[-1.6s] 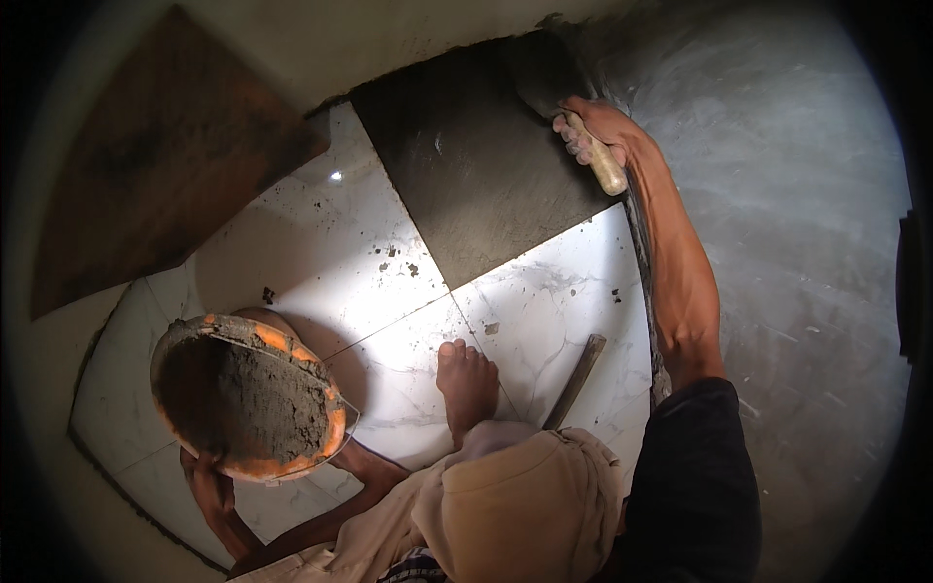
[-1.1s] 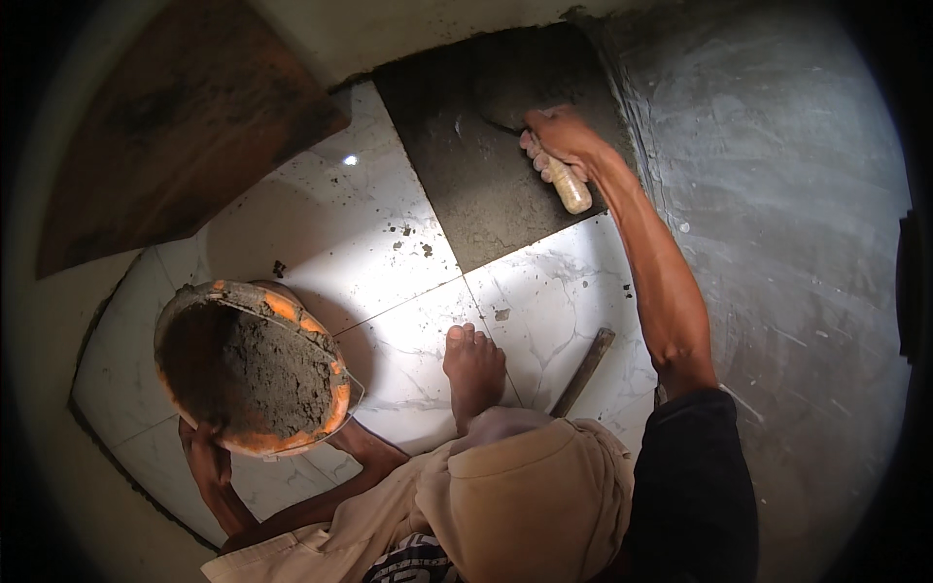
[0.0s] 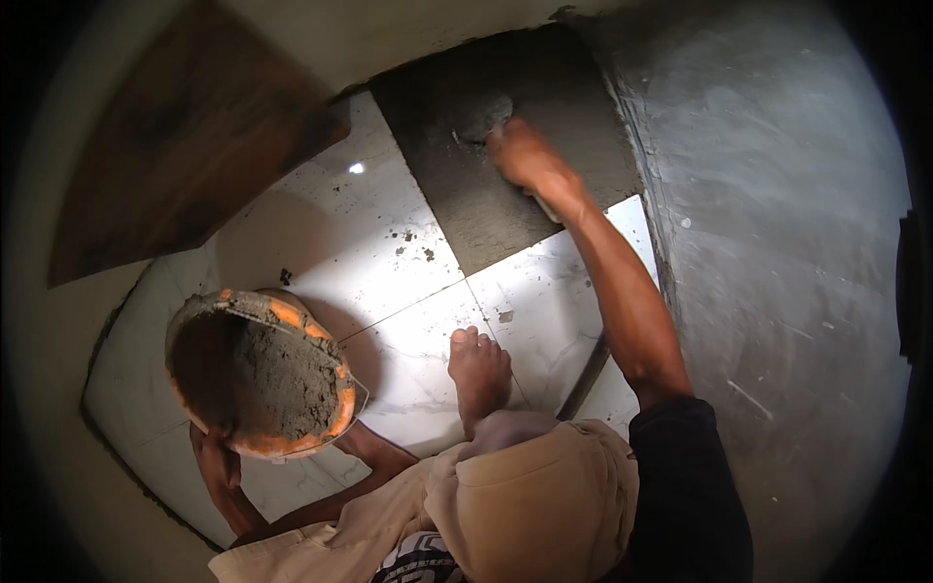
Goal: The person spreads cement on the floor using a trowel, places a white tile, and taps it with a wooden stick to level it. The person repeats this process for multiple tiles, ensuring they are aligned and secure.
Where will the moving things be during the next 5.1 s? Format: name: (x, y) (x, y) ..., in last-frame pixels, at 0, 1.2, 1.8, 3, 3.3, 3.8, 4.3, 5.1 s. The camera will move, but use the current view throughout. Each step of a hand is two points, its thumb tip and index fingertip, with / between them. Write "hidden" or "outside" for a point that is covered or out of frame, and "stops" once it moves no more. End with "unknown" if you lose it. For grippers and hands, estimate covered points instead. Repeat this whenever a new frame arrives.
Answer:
trowel with wooden handle: (500, 147) (586, 111) (566, 133) (540, 151) (539, 150) (478, 154) (540, 130) (423, 222)
left hand: (221, 427)/(209, 395) (222, 424)/(208, 393) (222, 423)/(207, 390) (227, 423)/(213, 390) (230, 426)/(218, 396) (251, 431)/(237, 408) (270, 447)/(249, 423) (268, 462)/(255, 436)
right hand: (489, 131)/(506, 140) (584, 89)/(593, 102) (580, 122)/(585, 146) (544, 137)/(543, 160) (537, 138)/(536, 167) (478, 145)/(500, 157) (546, 111)/(553, 133) (402, 242)/(440, 266)

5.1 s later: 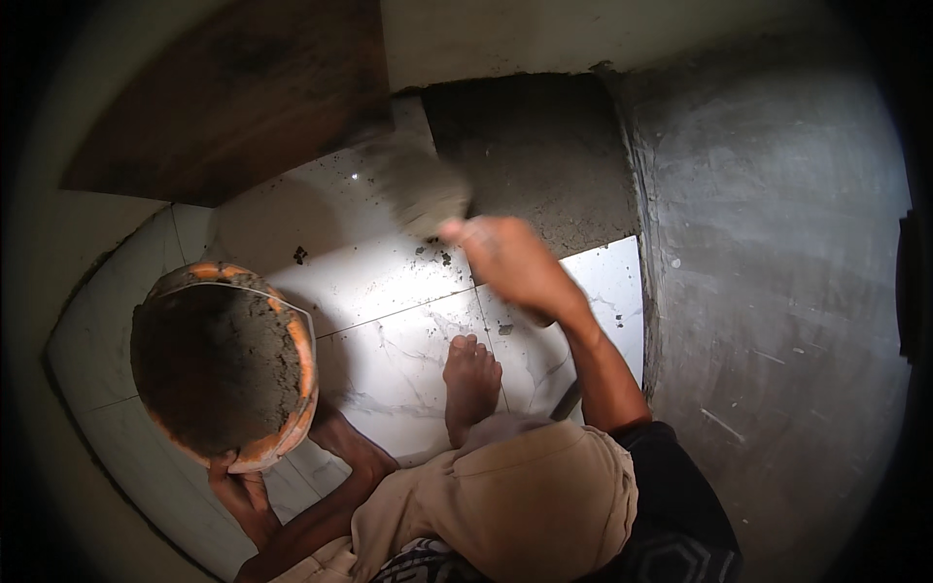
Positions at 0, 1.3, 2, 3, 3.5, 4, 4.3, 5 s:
trowel with wooden handle: (453, 227) (199, 398) hidden hidden (156, 402) stops
orange cement bucket: (226, 366) (203, 416) (181, 416) stops
white marbled tile with brown back: (245, 90) (245, 90) (262, 100) (308, 264) (380, 265) (501, 236) (534, 214) (541, 183)
left hand: (230, 450)/(219, 420) (222, 475)/(221, 457) (102, 197)/(125, 187) (185, 301)/(200, 298) (255, 311)/(255, 313) (395, 277)/(384, 271) (452, 261)/(436, 250) (479, 235)/(453, 223)
right hand: (448, 231)/(471, 266) (439, 35)/(437, 34) (416, 54)/(393, 60) (408, 235)/(412, 221) (504, 253)/(491, 233) (607, 226)/(605, 232) (628, 211)/(631, 220) (621, 170)/(633, 180)

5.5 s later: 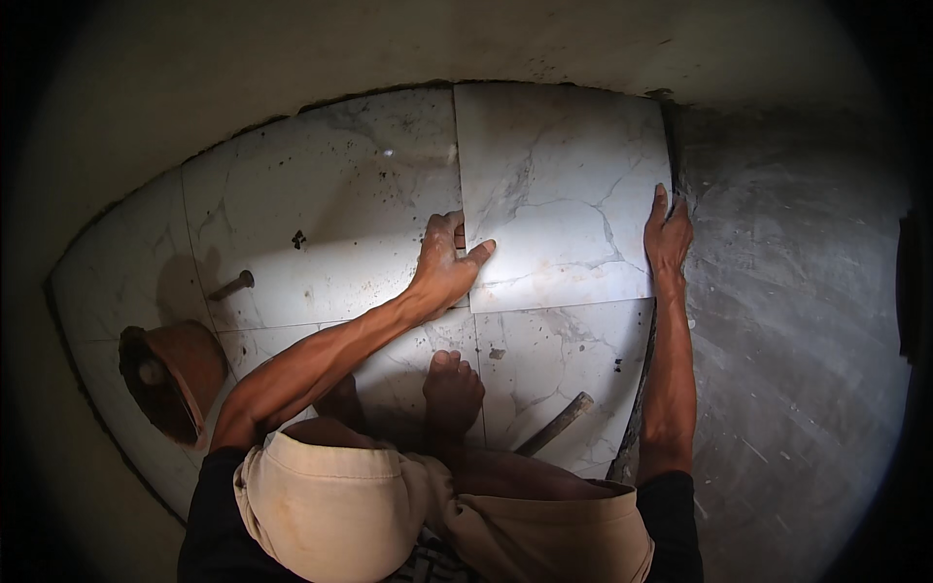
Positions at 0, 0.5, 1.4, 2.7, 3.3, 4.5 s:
white marbled tile with brown back: (564, 195) (488, 215) (361, 212) (352, 212) stops
hammer with wooden handle: (551, 429) (551, 429) hidden (540, 431) (559, 334) (399, 127)
left hand: (491, 245)/(464, 223) (397, 275)/(375, 259) (317, 277)/(291, 268) (290, 304)/(251, 274) (303, 345)/(273, 322) (306, 344)/(278, 324)
right hand: (660, 190)/(672, 198) (605, 235)/(613, 235) (466, 192)/(498, 180) (502, 456)/(522, 455) (615, 350)/(636, 292) (545, 77)/(574, 96)

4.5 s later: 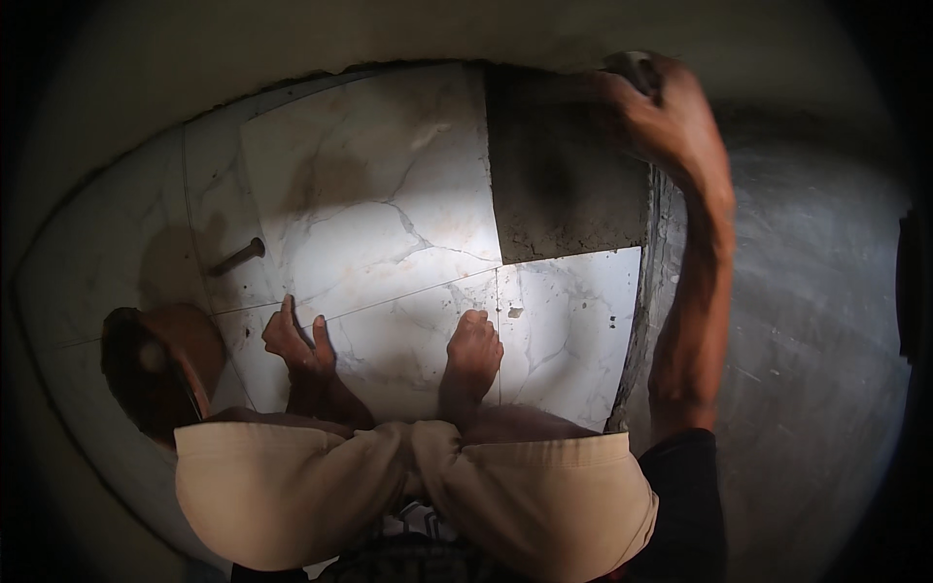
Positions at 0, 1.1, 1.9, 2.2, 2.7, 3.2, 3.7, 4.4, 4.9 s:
hammer with wooden handle: (583, 85) (574, 74) (518, 79) (491, 77) (480, 81) (490, 78) (471, 82) (498, 115) (505, 134)
right hand: (615, 76)/(623, 92) (606, 69)/(614, 79) (562, 81)/(592, 57) (533, 77)/(556, 54) (533, 83)/(561, 57) (539, 83)/(565, 59) (531, 96)/(554, 64) (563, 127)/(581, 106) (565, 156)/(577, 144)

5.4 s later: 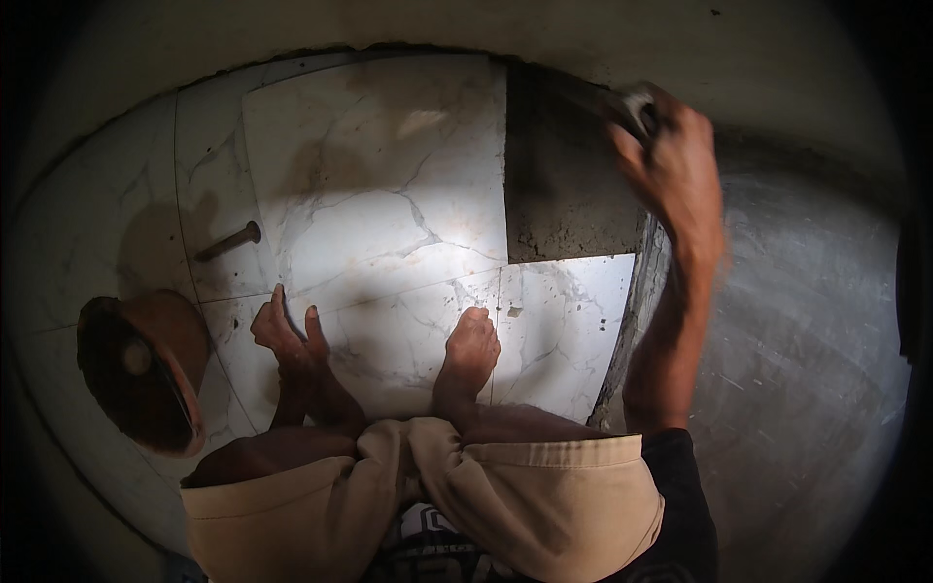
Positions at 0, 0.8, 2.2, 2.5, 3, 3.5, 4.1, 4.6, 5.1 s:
hammer with wooden handle: (593, 99) (550, 98) (608, 121) (619, 114) (625, 116) (608, 129) (639, 117) (621, 128) (628, 126)
right hand: (606, 126)/(621, 96) (571, 135)/(592, 87) (612, 131)/(635, 112) (616, 127)/(635, 107) (622, 126)/(647, 93) (598, 140)/(625, 115) (628, 131)/(646, 114) (620, 140)/(644, 115) (606, 131)/(630, 113)

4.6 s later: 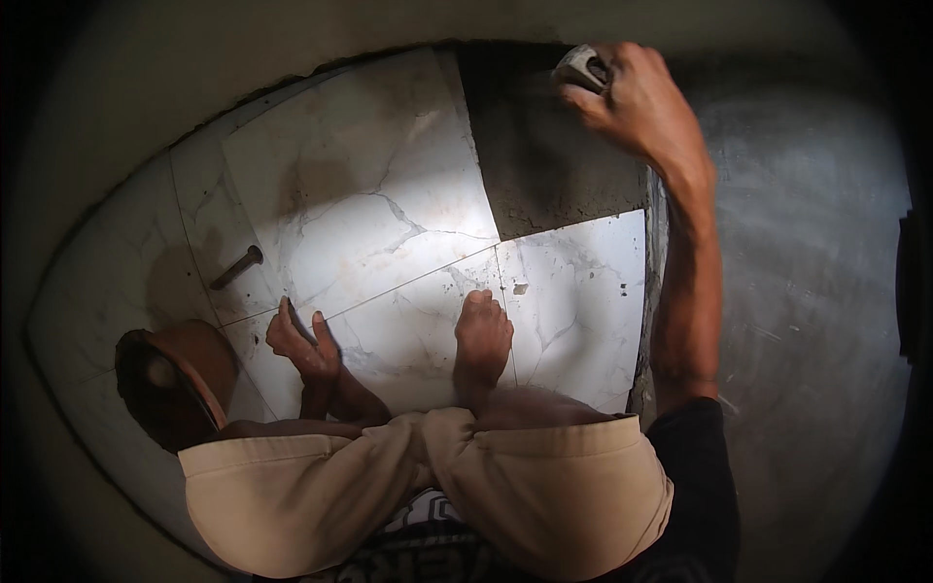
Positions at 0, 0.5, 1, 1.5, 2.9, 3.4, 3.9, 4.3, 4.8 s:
white marbled tile with brown back: (362, 176) (358, 173) (364, 171) (359, 173) (367, 186) (530, 161) (545, 149) (549, 145) (553, 140)
hammer with wooden handle: (555, 74) (560, 70) (637, 272) (592, 352) (641, 325) stops
left hand: (315, 319)/(281, 302) (314, 315)/(282, 297) (295, 297)/(260, 282) (297, 251)/(248, 242) (271, 238)/(249, 250) (471, 198)/(420, 178) (507, 190)/(457, 169) (519, 188)/(462, 167) (524, 191)/(462, 159)
right hand: (571, 89)/(594, 59) (558, 85)/(584, 61) (591, 339)/(610, 301) (532, 404)/(550, 379) (467, 169)/(486, 174) (612, 174)/(620, 191) (621, 163)/(632, 178) (624, 161)/(636, 173) (622, 163)/(639, 169)

